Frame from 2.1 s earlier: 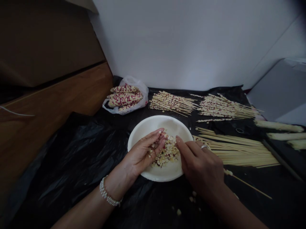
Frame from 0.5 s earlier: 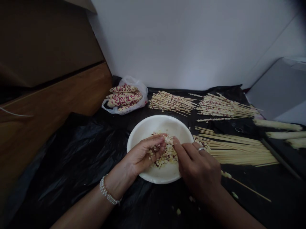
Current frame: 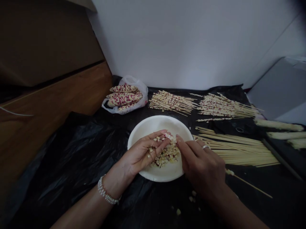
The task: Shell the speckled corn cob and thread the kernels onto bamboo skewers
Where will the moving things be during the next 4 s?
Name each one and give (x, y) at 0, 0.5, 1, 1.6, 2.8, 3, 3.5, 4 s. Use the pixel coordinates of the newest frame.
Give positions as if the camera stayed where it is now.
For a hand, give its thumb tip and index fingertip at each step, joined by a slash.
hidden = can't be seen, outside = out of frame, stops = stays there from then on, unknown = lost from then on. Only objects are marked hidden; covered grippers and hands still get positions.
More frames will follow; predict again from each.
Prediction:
handful of corn kernels: (155, 145) (154, 144) (151, 141) (150, 141) (155, 147) (156, 148) (152, 148) (153, 146)
left hand: (161, 145)/(165, 130) (157, 134)/(160, 129) (160, 137)/(159, 128) (159, 136)/(158, 127) (161, 137)/(161, 132) (162, 136)/(163, 133) (160, 139)/(161, 130) (158, 135)/(158, 129)

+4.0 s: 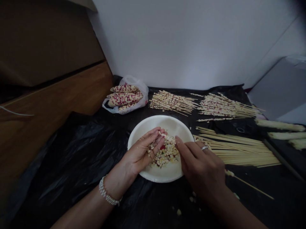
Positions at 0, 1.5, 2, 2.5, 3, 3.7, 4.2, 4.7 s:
bamboo skewer with corn kernels: (228, 172) (227, 173) (184, 145) (192, 145) (191, 140) hidden (219, 87) (187, 104)
handful of corn kernels: (153, 146) (154, 148) (147, 141) (146, 140) (149, 142) (149, 142) stops
left hand: (158, 134)/(158, 129) (160, 135)/(163, 130) (151, 129)/(153, 123) (148, 127)/(151, 123) (150, 127)/(153, 124) (154, 131)/(157, 125) (156, 133)/(159, 128) (154, 134)/(158, 129)
right hand: (182, 150)/(177, 137) (182, 150)/(175, 137) (189, 148)/(185, 134) (198, 152)/(202, 162) (199, 148)/(195, 146) (245, 118)/(236, 118) (206, 110)/(204, 115) unknown

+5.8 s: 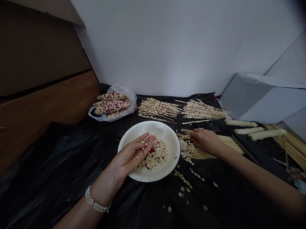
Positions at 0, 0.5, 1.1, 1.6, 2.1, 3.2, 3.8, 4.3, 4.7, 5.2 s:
thin bamboo skewer: hidden (206, 133) (182, 143) (166, 142) (163, 144) (184, 144) (185, 145) (186, 146) (187, 146) (183, 151)
handful of corn kernels: (142, 147) (142, 146) (138, 145) (142, 145) (143, 148) (140, 147) (140, 146) (139, 147) (141, 148) (146, 153)
left hand: (147, 146)/(148, 132) (144, 136)/(148, 132) (139, 137)/(144, 128) (133, 131)/(147, 129) (140, 136)/(149, 133) (145, 138)/(145, 131) (144, 137)/(144, 131) (144, 137)/(144, 132) (146, 139)/(146, 134) (154, 146)/(153, 141)
right hand: (192, 136)/(194, 140) (196, 131)/(192, 133) (168, 141)/(170, 143) (150, 143)/(147, 146) (146, 143)/(145, 144) (170, 143)/(160, 135) (169, 143)/(160, 136) (169, 142)/(161, 136) (169, 144)/(161, 137) (164, 147)/(158, 140)

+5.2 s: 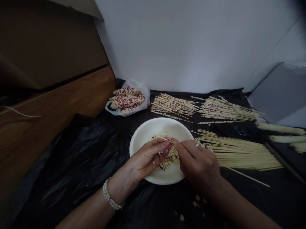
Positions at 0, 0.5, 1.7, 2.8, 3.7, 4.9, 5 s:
thin bamboo skewer: (204, 157) (208, 153) (204, 151) (206, 155) (201, 152) stops
handful of corn kernels: (160, 153) (158, 145) (151, 146) (152, 146) (150, 143) (155, 144) (152, 146)
left hand: (169, 146)/(168, 141) (157, 138)/(163, 132) (156, 134)/(157, 128) (157, 135)/(157, 129) (155, 132)/(156, 127) (158, 136)/(159, 132) (157, 134)/(158, 131)
right hand: (180, 149)/(174, 140) (187, 145)/(175, 132) (184, 146)/(175, 137) (183, 147)/(176, 137) (184, 147)/(178, 138) stops

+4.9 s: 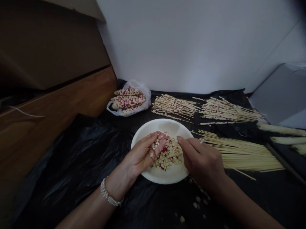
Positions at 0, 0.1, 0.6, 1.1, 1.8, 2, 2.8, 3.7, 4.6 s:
left hand: (159, 136)/(159, 132) (157, 134)/(158, 131) (155, 133)/(156, 128) (154, 132)/(154, 126) (156, 133)/(155, 128) (158, 134)/(157, 128) (158, 144)/(158, 126) (154, 134)/(157, 128) (154, 131)/(162, 129)

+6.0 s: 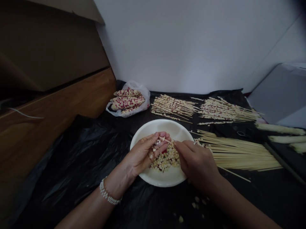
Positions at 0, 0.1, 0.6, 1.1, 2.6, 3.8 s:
handful of corn kernels: (156, 145) (158, 145) (156, 141) (152, 144) (154, 148) (150, 144)
left hand: (160, 136)/(165, 134) (162, 137)/(167, 135) (157, 140)/(161, 130) (154, 135)/(156, 130) (159, 137)/(158, 132) (153, 134)/(154, 129)
right hand: (183, 149)/(174, 147) (181, 150)/(174, 147) (184, 146)/(177, 140) stops

